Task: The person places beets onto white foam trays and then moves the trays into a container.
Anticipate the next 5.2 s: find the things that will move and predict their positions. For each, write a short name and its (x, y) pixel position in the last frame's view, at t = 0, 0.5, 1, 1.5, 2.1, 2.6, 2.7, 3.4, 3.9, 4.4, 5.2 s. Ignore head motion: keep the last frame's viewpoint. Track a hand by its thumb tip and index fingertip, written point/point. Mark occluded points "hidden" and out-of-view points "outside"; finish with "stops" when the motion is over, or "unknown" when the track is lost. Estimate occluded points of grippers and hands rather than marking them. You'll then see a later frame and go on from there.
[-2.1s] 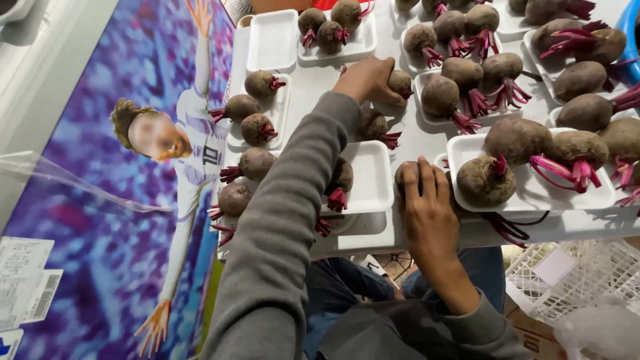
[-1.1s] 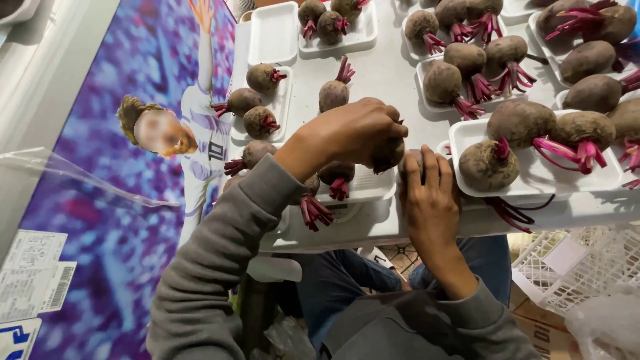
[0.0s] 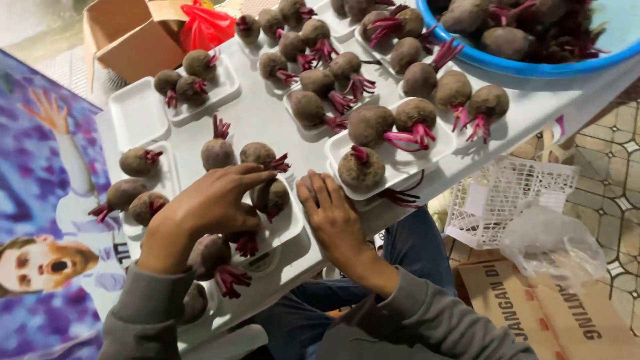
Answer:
small oval beet: (270, 197) (273, 187) (275, 195) (220, 149) (236, 131) (249, 149) (250, 147) (243, 141) stops
rough brown beet with long stems: hidden hidden hidden hidden hidden hidden hidden (542, 4) outside outside (254, 229)
left hand: (261, 231)/(275, 175) (269, 204)/(249, 155) (296, 194)/(259, 185) (240, 149)/(209, 136) (250, 133)/(229, 113) (257, 147)/(243, 127) (257, 144)/(243, 121) (167, 222)/(164, 171) (79, 333)/(76, 290) unknown
right hand: (307, 199)/(298, 182) (319, 200)/(301, 177) (313, 197)/(300, 180) (298, 206)/(299, 175) (297, 198)/(288, 178) (336, 245)/(300, 220) (346, 292)/(321, 271) (555, 13)/outside (575, 13)/outside outside (274, 237)/(245, 210)

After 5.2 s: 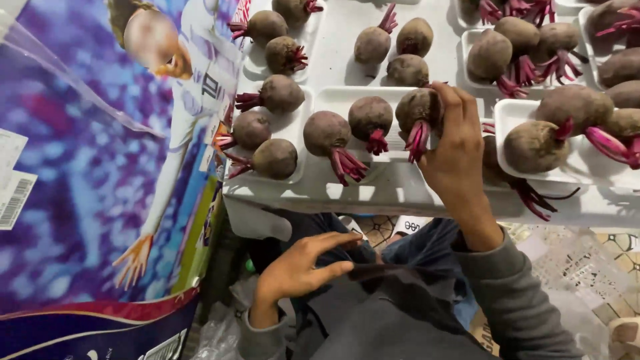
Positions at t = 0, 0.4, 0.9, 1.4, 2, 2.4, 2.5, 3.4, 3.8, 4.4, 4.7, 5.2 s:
rough brown beet with long stems: (418, 110) (412, 113) (414, 115) (416, 118) (404, 126) (406, 122) (407, 123) (403, 124) stops
round beet with short stems: (370, 117) (370, 117) (370, 117) (372, 116) (368, 105) (364, 102) (364, 103) (364, 104) (364, 102) (359, 107) stops
left hand: (352, 263)/(363, 235) (355, 263)/(367, 239) (364, 203)/(364, 195) (379, 157)/(382, 95) (385, 148)/(380, 76) (394, 111)/(376, 71) (393, 110)/(376, 71) (394, 112)/(375, 74) (392, 103)/(372, 66) (277, 189)/(276, 163) (264, 219)/(268, 208) (326, 185)/(329, 116)
right hand: (420, 129)/(435, 85) (422, 143)/(426, 93) (410, 136)/(425, 91) (417, 140)/(431, 100) (409, 157)/(408, 99) (419, 157)/(413, 99) (420, 157)/(414, 99) (398, 157)/(415, 106) (398, 157)/(418, 106) (441, 198)/(445, 192) (436, 201)/(439, 195) (433, 199)/(437, 193)

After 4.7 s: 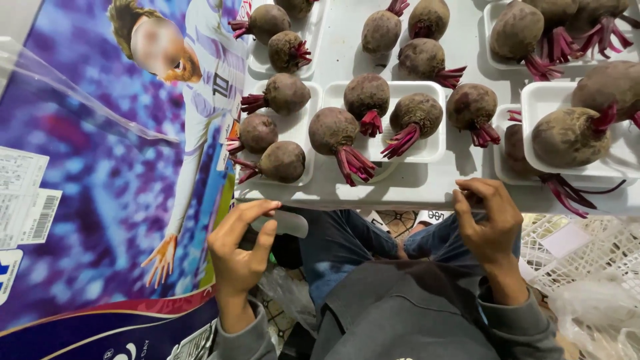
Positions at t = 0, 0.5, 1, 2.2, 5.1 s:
large round beet with long stems: (333, 130) (333, 130) (340, 133) outside (378, 1)
left hand: (273, 219)/(277, 207) (337, 179)/(336, 107) (319, 159)/(339, 104) outside unknown
right hand: (458, 190)/(462, 184) (455, 189)/(459, 182) (456, 188)/(457, 182) (445, 195)/(448, 184) outside

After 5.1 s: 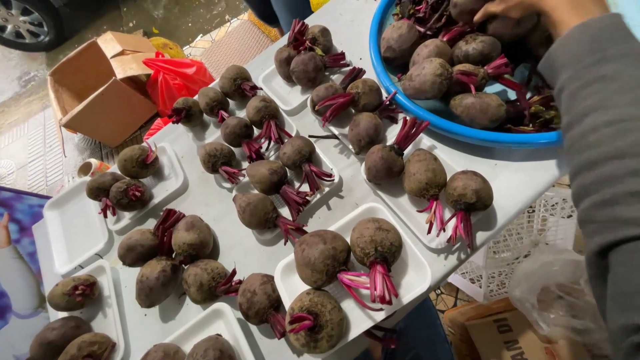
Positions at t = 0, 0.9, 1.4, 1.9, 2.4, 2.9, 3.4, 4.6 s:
round beet with short stems: (163, 353) (163, 353) (173, 330) (181, 313) (187, 299) (198, 287) (201, 279) (204, 277)
brown beet with red stems: hidden (256, 78) (133, 323) outside (175, 342) (179, 328) (199, 314) (202, 315)
right hand: (467, 48)/(462, 32) (248, 94)/(203, 30) outside/(99, 308) outside/(128, 349) (185, 312)/(170, 292) (194, 299)/(178, 278) (198, 291)/(176, 282) (168, 329)/(156, 305)

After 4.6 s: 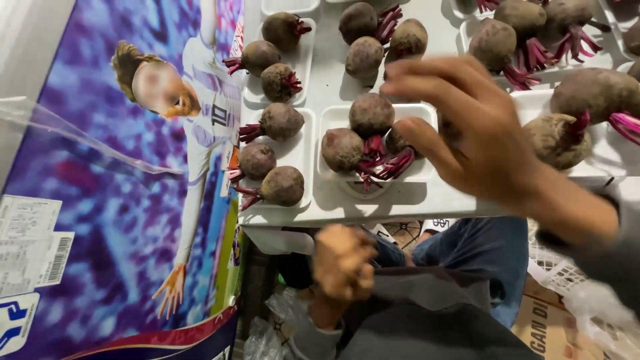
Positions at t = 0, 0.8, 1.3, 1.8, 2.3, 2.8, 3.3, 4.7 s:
left hand: (370, 260)/(371, 252) (355, 234)/(352, 241) (354, 234)/(355, 232) (354, 235)/(355, 237) (350, 226)/(340, 208) (359, 150)/(322, 119) (371, 155)/(331, 125) (355, 112)/(319, 88)
right hand: (399, 122)/(394, 94) (430, 235)/(430, 235) (428, 238)/(427, 238) (430, 240)/(424, 234) (445, 214)/(444, 197) (426, 190)/(427, 172) (422, 187)/(418, 172) (418, 187)/(414, 161)

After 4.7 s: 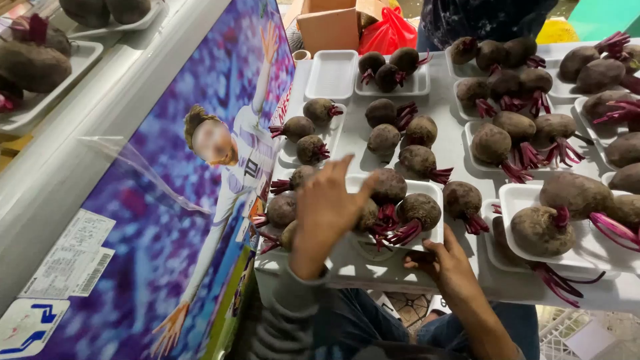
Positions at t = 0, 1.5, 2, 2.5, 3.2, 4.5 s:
rough brown beet with long stems: (418, 212) (418, 212) (418, 212) (423, 220) (423, 205) (345, 67)
round beet with short stems: (387, 187) (387, 187) (387, 187) (391, 196) (387, 182) (316, 68)
brown beet with red stems: (364, 214) (364, 214) (364, 214) (363, 222) (359, 211) (312, 95)
white foam tray: (392, 212) (392, 212) (395, 219) (395, 224) (391, 212) (328, 82)
empty white foam tray: (331, 75) (338, 107) (331, 164) (342, 181) (330, 161) (297, 58)
left hand: (380, 170)/(352, 151) (309, 130)/(308, 128) (332, 159)/(341, 164) (338, 172)/(338, 176) (330, 164)/(336, 166) (285, 80)/(287, 89)
right hand: (425, 241)/(423, 220) (431, 250)/(430, 226) (429, 248)/(434, 217) (426, 249)/(432, 208) (426, 236)/(436, 191) (352, 80)/(349, 58)

